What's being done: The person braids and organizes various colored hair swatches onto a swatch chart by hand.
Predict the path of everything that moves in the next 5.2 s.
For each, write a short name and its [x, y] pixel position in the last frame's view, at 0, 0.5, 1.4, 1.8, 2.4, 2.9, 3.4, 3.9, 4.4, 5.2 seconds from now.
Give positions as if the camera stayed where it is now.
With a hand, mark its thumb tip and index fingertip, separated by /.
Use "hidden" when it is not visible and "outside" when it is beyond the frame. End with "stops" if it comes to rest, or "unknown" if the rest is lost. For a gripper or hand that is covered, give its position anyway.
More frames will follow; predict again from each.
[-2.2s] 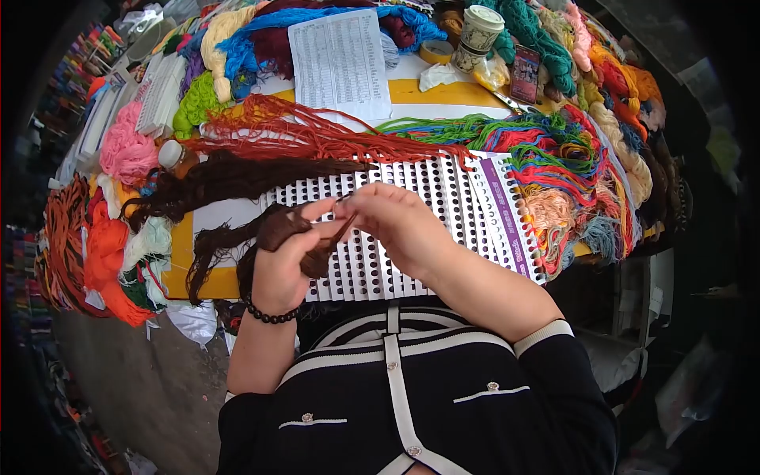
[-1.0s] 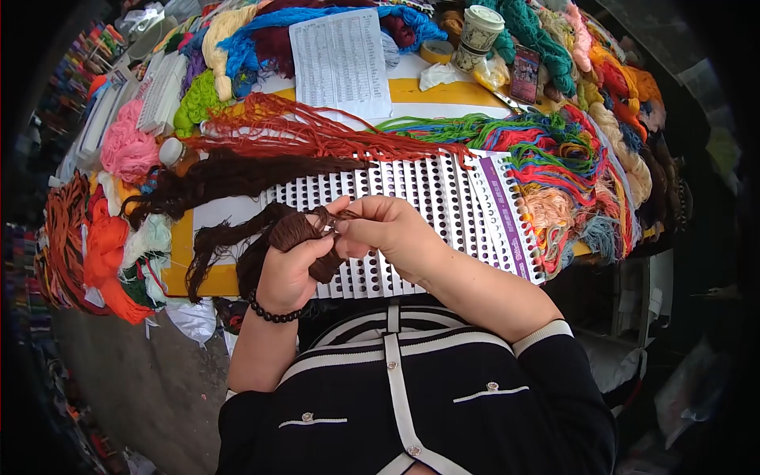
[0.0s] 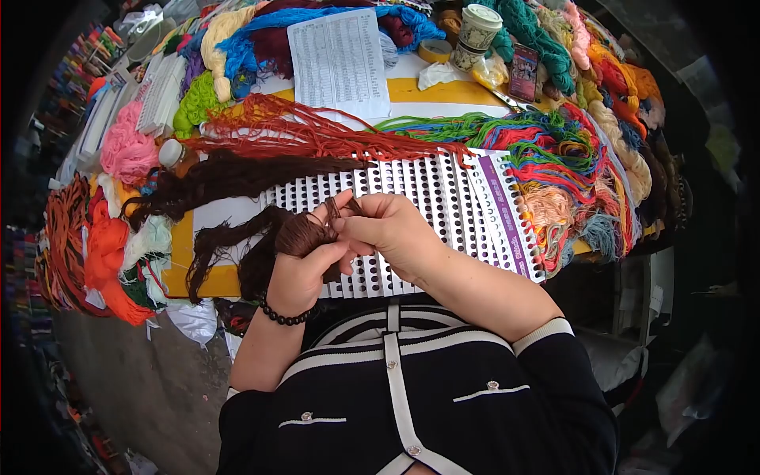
dark brown thread bundle: [298, 234] [300, 235] [292, 230] [270, 245] [179, 285] [273, 205] [337, 157] [338, 150] [339, 154] [321, 158]
thin brown thread strand: [351, 207] [352, 207] [358, 204] [388, 172] [590, 199] [500, 176] [494, 176] [510, 182] stops
white perforated swatch cards: [380, 267] [380, 267] [380, 267] [380, 267] [380, 267] [400, 221] [400, 223] [400, 219] [400, 226] [399, 226]
left hand: [337, 241]/[346, 200] [342, 240]/[349, 197] [328, 220]/[348, 200] [214, 213]/[228, 187] [116, 258]/[116, 246] [366, 152]/[374, 157] [386, 165]/[386, 155] [378, 145]/[377, 135] [379, 151]/[373, 135] [360, 161]/[360, 150]
right hand: [339, 224]/[339, 232] [341, 226]/[342, 234] [345, 222]/[342, 220] [435, 149]/[430, 146] [664, 154]/[661, 155] [397, 163]/[400, 171] [392, 160]/[398, 172] [402, 161]/[397, 162] [404, 163]/[397, 160] [406, 169]/[396, 164]

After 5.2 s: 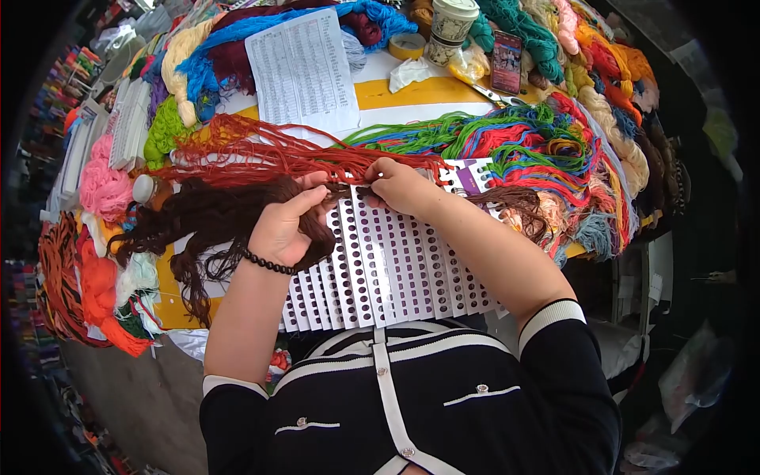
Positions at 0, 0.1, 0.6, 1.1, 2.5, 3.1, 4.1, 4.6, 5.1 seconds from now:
dark brown thread bundle: [281, 192] [288, 192] [285, 192] [287, 193] [288, 217] [174, 239] [283, 285] [278, 293] [277, 282]
thin brown thread strand: [496, 195] [497, 196] [499, 197] [496, 198] [333, 187] [253, 183] [263, 195] stops
white perforated swatch cards: [370, 256] [371, 257] [371, 256] [370, 256] [371, 256] [370, 253] [374, 295] stops
left hand: [322, 191]/[323, 177] [325, 190]/[327, 178] [319, 191]/[318, 174] [329, 200]/[319, 173] [295, 165]/[307, 164] [126, 184]/[135, 173] [322, 301]/[337, 264] [315, 306]/[325, 265] [308, 272]/[330, 260]
right hand: [377, 187]/[368, 181] [377, 187]/[368, 182] [377, 186]/[368, 181] [376, 187]/[368, 181] [372, 182]/[366, 181] [368, 174]/[363, 171] [351, 290]/[346, 284] [326, 290]/[319, 294] [330, 283]/[319, 279]

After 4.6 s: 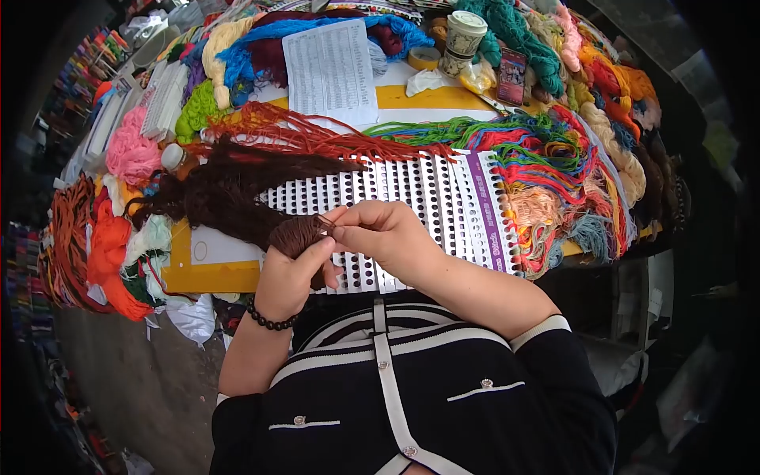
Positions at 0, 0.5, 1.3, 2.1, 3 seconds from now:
dark brown thread bundle: [294, 235] [296, 224] [304, 221] [284, 218] [305, 221]
left hand: [327, 249]/[340, 217] [325, 216]/[345, 211] [331, 234]/[340, 198] [308, 225]/[322, 199] [332, 229]/[346, 198]
right hand: [340, 231]/[332, 236] [344, 226]/[334, 224] [336, 224]/[335, 231] [363, 188]/[350, 195] [345, 219]/[338, 218]

